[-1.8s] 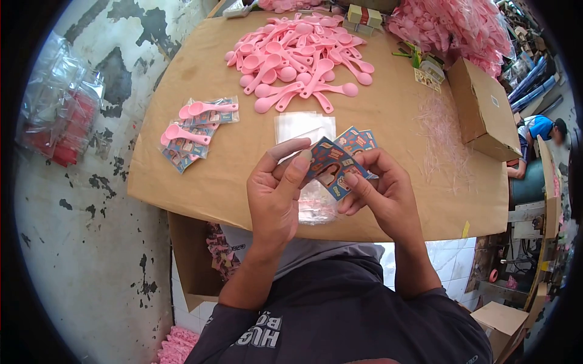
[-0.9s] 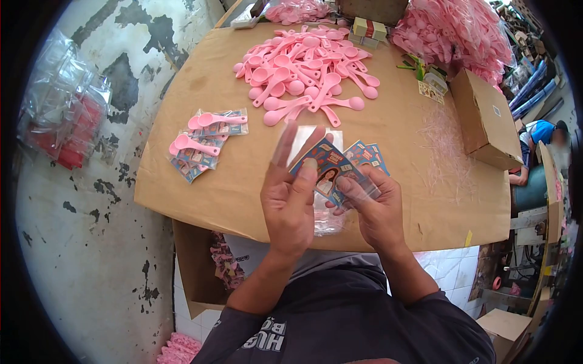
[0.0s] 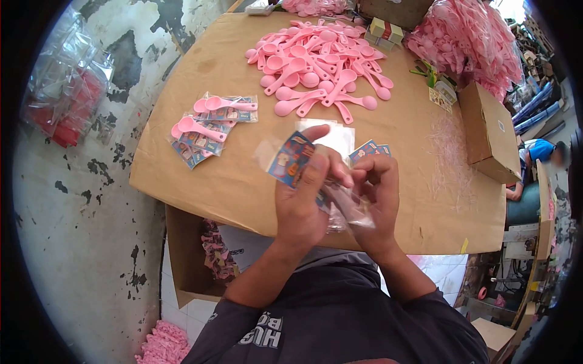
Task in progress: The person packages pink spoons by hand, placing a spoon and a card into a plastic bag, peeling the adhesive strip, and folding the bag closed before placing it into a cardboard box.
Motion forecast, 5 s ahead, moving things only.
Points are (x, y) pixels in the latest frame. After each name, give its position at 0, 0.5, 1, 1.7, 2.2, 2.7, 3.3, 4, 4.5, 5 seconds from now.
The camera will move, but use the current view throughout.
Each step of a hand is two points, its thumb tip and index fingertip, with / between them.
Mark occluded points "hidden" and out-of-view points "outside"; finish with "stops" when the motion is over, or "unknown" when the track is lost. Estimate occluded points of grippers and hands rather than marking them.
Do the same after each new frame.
blue illustrated card: (299, 167) (246, 175) (249, 178) (254, 181) (249, 177) (276, 170) (314, 173) (396, 201) (345, 212) (353, 215)
clear plastic bag: (314, 182) (257, 180) (260, 184) (265, 188) (258, 180) (298, 185) (320, 182) (396, 201) (348, 205) (356, 205)
pink plastic spoon: (340, 87) (340, 87) (356, 81) (391, 105) (382, 180) (319, 196) (312, 167) (371, 195) (351, 189) (366, 204)
pink plastic spoon: (358, 101) hidden hidden (380, 110) stops
left hand: (315, 152)/(322, 123) (238, 152)/(250, 140) unknown
right hand: (332, 187)/(354, 169) (348, 119)/(348, 109) (361, 90)/(363, 81) (400, 116)/(405, 109) (401, 192)/(398, 184) (352, 216)/(346, 201) (344, 201)/(355, 185) (370, 201)/(371, 176) (376, 174)/(388, 152) (378, 168)/(382, 158)

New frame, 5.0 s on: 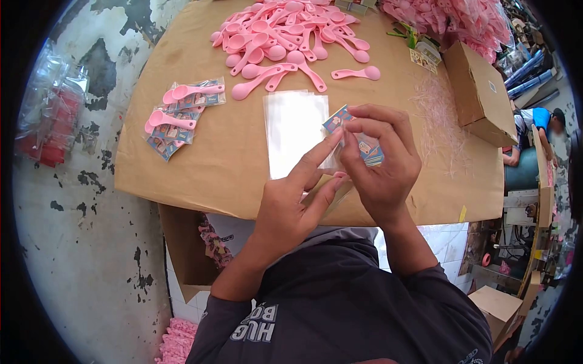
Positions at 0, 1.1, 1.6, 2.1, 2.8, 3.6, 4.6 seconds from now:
blue illustrated card: (326, 188) (321, 184) (328, 192) (320, 185) (178, 132) (193, 115) (194, 115)
clear plastic bag: (329, 177) (321, 181) (328, 189) (319, 184) (177, 130) (194, 115) (194, 115)
pink plastic spoon: (339, 176) (317, 157) (320, 166) (312, 158) (184, 121) (193, 113) (192, 113)
left hand: (336, 177)/(329, 129) (300, 158)/(305, 144) (298, 176)/(301, 168) (297, 173)/(288, 137) (204, 129)/(195, 103) (211, 144)/(207, 125) (212, 146)/(209, 126)
right hand: (350, 133)/(351, 122) (342, 154)/(334, 149) (355, 160)/(344, 162) (334, 165)/(338, 136) (399, 137)/(398, 130) (423, 131)/(423, 123) (460, 152)/(456, 144)

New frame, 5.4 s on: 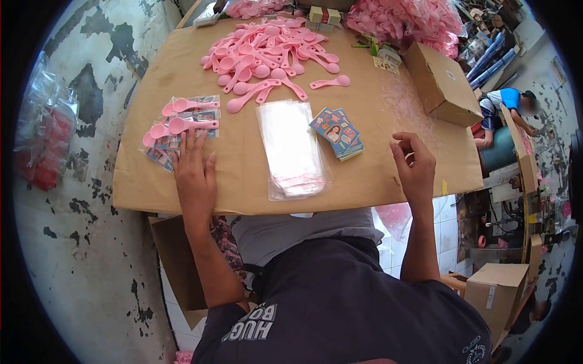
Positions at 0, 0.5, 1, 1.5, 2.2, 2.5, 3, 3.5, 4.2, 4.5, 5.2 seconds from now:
open cardboard box of packets: (187, 266) (187, 266) (187, 266) (187, 266) (187, 266) (204, 266) (203, 265) (202, 268) (196, 264) (193, 262) (198, 250)
left hand: (211, 152)/(204, 130) (202, 155)/(201, 130) (211, 164)/(210, 139) (205, 190)/(196, 169) (201, 292)/(186, 306) (227, 298)/(224, 313) (239, 301)/(237, 302) (229, 306)/(228, 306) (213, 299)/(210, 297) (202, 286)/(197, 287) (144, 223)/(135, 220)
right hand: (395, 142)/(397, 138) (374, 150)/(378, 158) (376, 146)/(379, 158) (376, 149)/(378, 160) (370, 150)/(372, 160) (370, 150)/(371, 160) (369, 151)/(372, 161) (368, 151)/(371, 160) (368, 151)/(371, 159) (381, 147)/(381, 151) (381, 150)/(384, 166)

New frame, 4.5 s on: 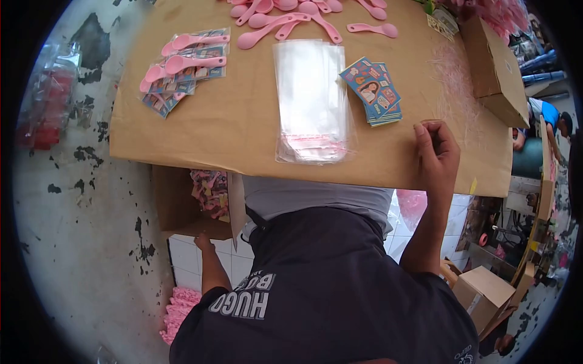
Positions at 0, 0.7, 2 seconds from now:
pile of bagged pink spoons with cards: (181, 70) (181, 70) (155, 189)
left hand: (203, 227)/(198, 227) (140, 173)/(131, 170) (141, 178)/(126, 165)
right hand: (423, 124)/(421, 128) (423, 129)/(421, 147) (415, 130)/(413, 142)

